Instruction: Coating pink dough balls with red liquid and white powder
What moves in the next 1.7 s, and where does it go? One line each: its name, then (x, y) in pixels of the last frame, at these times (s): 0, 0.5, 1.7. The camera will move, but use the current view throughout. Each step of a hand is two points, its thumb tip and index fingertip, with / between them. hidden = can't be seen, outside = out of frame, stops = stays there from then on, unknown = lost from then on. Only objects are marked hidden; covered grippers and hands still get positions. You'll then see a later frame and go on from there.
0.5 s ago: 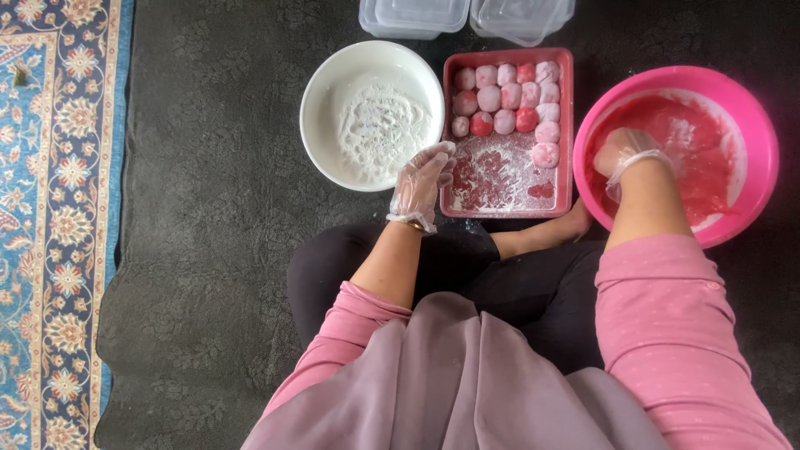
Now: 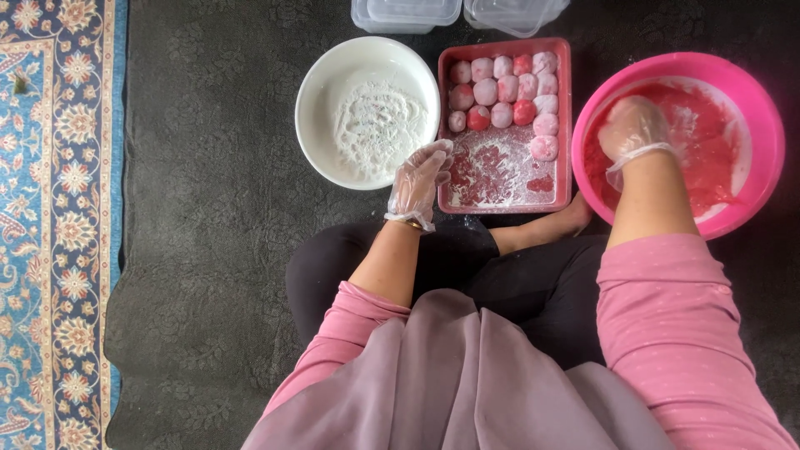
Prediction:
right hand: (612, 133)/(611, 127) (598, 149)/(601, 151) (603, 147)/(600, 158)

